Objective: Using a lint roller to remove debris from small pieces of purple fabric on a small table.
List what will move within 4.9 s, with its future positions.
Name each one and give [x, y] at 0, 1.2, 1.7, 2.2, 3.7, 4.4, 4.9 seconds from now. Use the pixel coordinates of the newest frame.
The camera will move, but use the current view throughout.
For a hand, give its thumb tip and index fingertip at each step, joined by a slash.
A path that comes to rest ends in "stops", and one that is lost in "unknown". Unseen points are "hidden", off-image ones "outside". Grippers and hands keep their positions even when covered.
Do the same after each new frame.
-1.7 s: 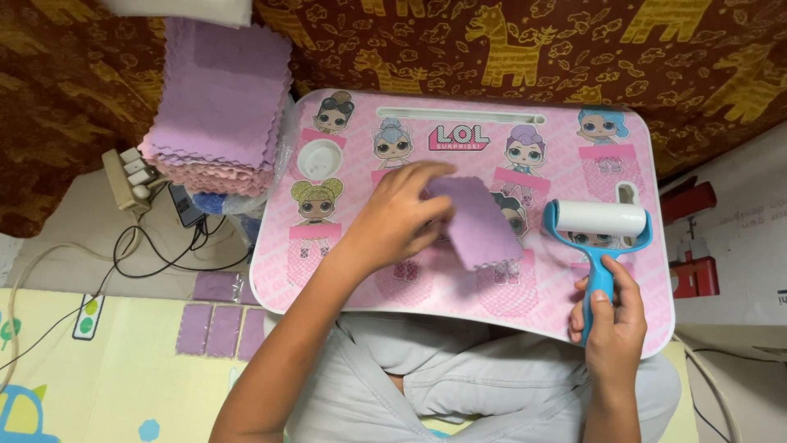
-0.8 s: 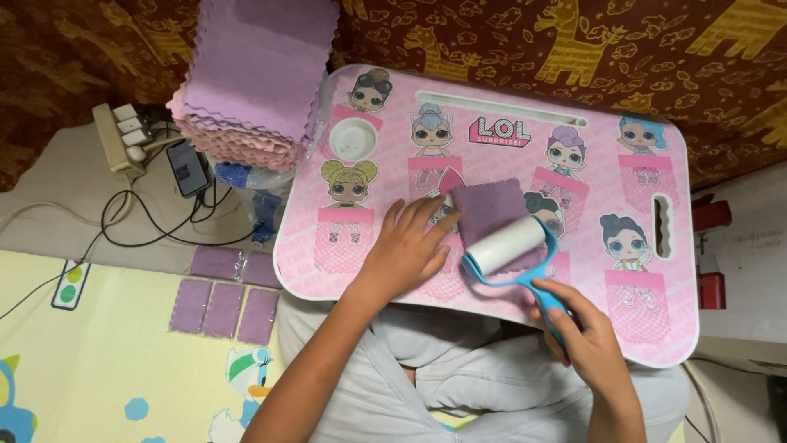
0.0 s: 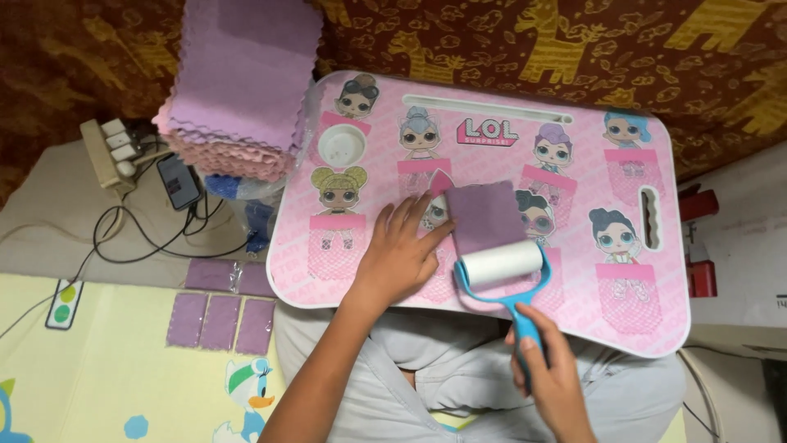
blue lint roller with white roll: [508, 289] [517, 291] [484, 200] [519, 284] [480, 212] [518, 292] [509, 210]
left hand: [429, 252]/[451, 223] [428, 251]/[453, 224] [417, 240]/[432, 197] [424, 251]/[448, 218] [412, 236]/[425, 189] [428, 251]/[452, 222] [424, 253]/[450, 220]
right hand: [525, 339]/[519, 307] [537, 339]/[523, 309] [501, 229]/[485, 207] [546, 330]/[530, 301] [505, 237]/[489, 220] [540, 339]/[526, 307] [513, 238]/[506, 214]

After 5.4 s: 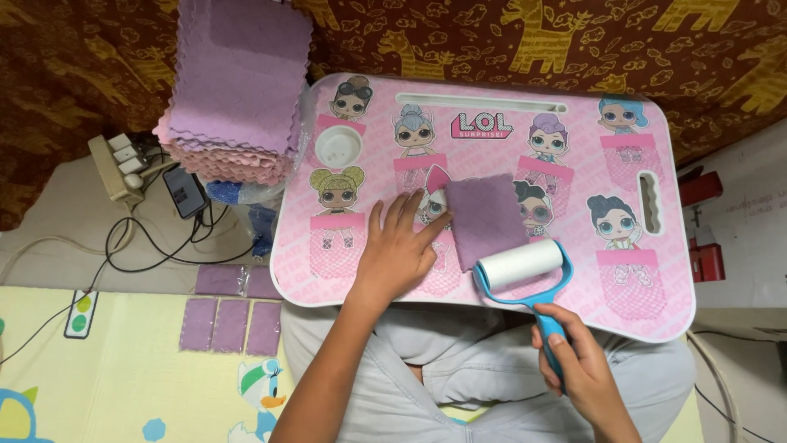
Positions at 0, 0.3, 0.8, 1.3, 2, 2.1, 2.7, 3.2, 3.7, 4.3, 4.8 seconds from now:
blue lint roller with white roll: [528, 289] [503, 237] [496, 227] [530, 262] [537, 271] [539, 273] [472, 200] [520, 278] [506, 206] [537, 302] outside
left hand: [425, 246]/[448, 213] [424, 243]/[447, 210] [420, 237]/[441, 201] [424, 244]/[446, 211] [424, 242]/[447, 211] [424, 243]/[447, 211] [412, 231]/[420, 184] [429, 246]/[453, 217] [427, 248]/[449, 215] [427, 247]/[451, 215] [433, 247]/[454, 216]
right hand: [554, 334]/[536, 307] [536, 266]/[515, 246] [525, 257]/[505, 238] [572, 286]/[548, 281] [580, 301]/[555, 289] [577, 307]/[555, 291] [497, 221]/[480, 206] [549, 318]/[533, 291] [511, 234]/[505, 209] [558, 353]/[548, 317] [712, 190]/outside

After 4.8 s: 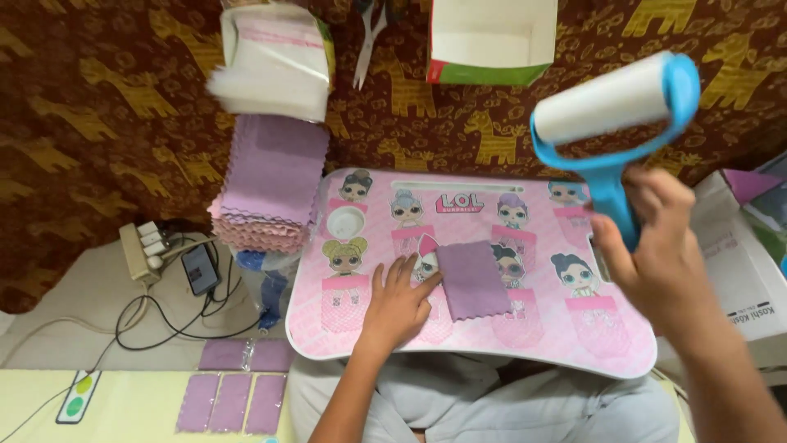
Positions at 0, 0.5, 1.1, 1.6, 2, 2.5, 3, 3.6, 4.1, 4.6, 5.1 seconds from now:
blue lint roller with white roll: [611, 141] [492, 17] [490, 62] stops
left hand: [424, 301]/[440, 273] [423, 298]/[440, 272] [423, 299]/[439, 273] [429, 279]/[431, 255] [442, 267]/[433, 253] [448, 251]/[449, 244] [447, 260]/[448, 253] [448, 290]/[451, 285] [448, 300]/[450, 297] [446, 309]/[446, 302] [430, 278]/[441, 268]
right hand: [599, 225]/[634, 182] [564, 49]/[538, 40] [456, 101]/[440, 105] [491, 287]/[477, 271] [489, 261]/[484, 234] [495, 252]/[497, 225] [501, 272]/[495, 259] [500, 290]/[495, 283] [501, 301]/[495, 295] [506, 306]/[496, 299] [478, 346]/[467, 321]

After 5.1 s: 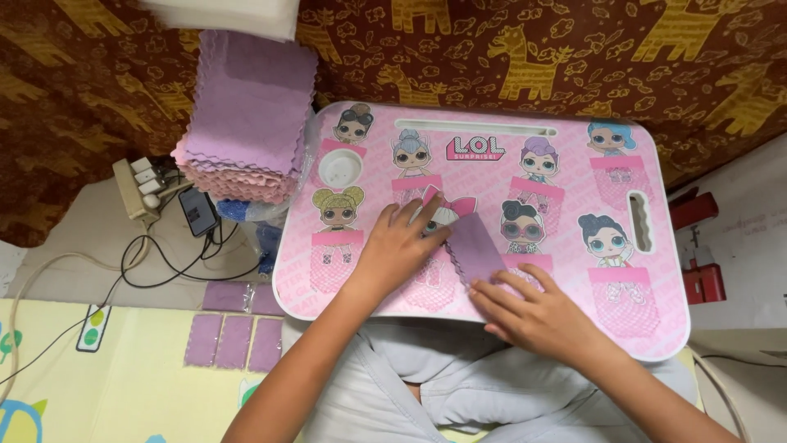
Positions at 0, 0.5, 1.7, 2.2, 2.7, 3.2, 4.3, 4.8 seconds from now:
blue lint roller with white roll: outside outside [667, 218] [520, 280] [511, 266] [509, 266] [492, 241] [487, 241]
right hand: [482, 322]/[472, 294] [490, 247]/[453, 229] [734, 291]/[736, 238] [562, 319]/[547, 294] [554, 302]/[537, 277] [551, 299]/[534, 279] [544, 251]/[517, 236] [532, 250]/[509, 241]

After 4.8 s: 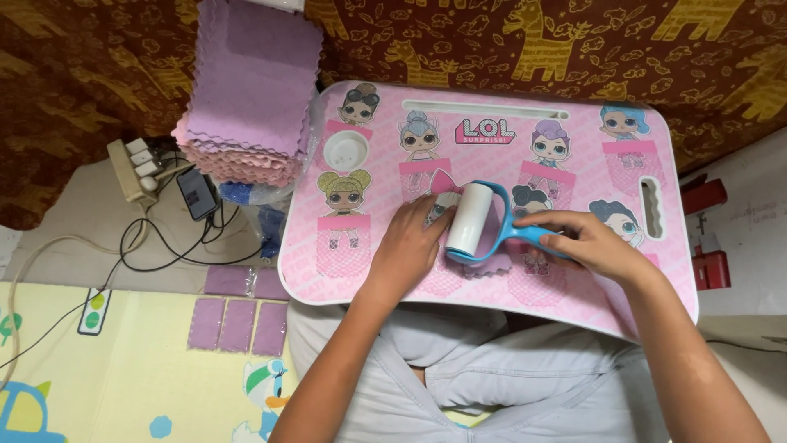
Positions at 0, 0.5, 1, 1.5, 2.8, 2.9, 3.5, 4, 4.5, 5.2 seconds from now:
blue lint roller with white roll: [494, 228] [521, 236] [508, 231] [497, 226] [521, 272] [529, 290] [492, 225] [499, 226] [527, 236] [522, 291]
right hand: [540, 237]/[516, 227] [569, 249]/[544, 236] [554, 243]/[530, 230] [543, 238]/[519, 225] [539, 320]/[532, 292] [554, 338]/[545, 310] [537, 242]/[511, 234] [545, 234]/[520, 232] [571, 249]/[545, 245] [544, 339]/[536, 308]

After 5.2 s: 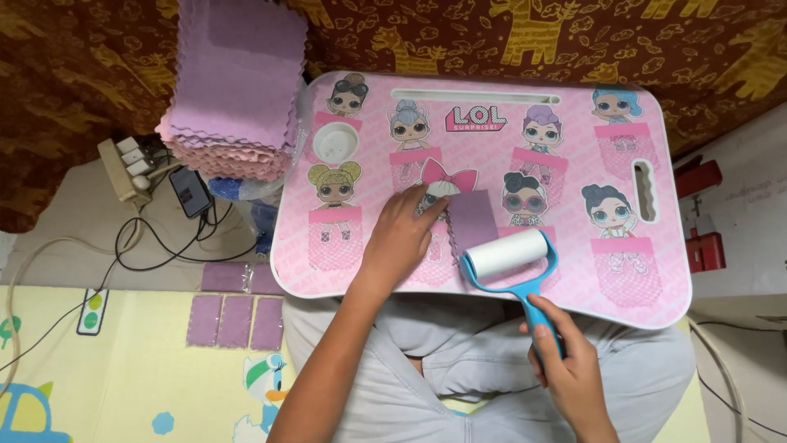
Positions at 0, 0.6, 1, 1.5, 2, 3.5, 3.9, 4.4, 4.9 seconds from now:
blue lint roller with white roll: [516, 278] [504, 238] [519, 272] [489, 220] [486, 218] [596, 214] [598, 213] [590, 216] [514, 253]
small purple scalloped cloth: [472, 223] [472, 229] [472, 225] [478, 229] [481, 229] [483, 222] [487, 219] [469, 219] [462, 210]
left hand: [418, 227]/[445, 200] [418, 229]/[443, 199] [418, 228]/[443, 200] [423, 227]/[445, 200] [425, 226]/[448, 199] [462, 213]/[476, 199] [454, 211]/[463, 213] [438, 232]/[452, 209] [424, 225]/[435, 191]
right hand: [539, 326]/[532, 294] [520, 283]/[515, 256] [552, 314]/[541, 289] [532, 234]/[510, 227] [528, 229]/[507, 224] [618, 261]/[612, 238] [619, 257]/[614, 235] [605, 263]/[610, 242] [543, 297]/[538, 273]

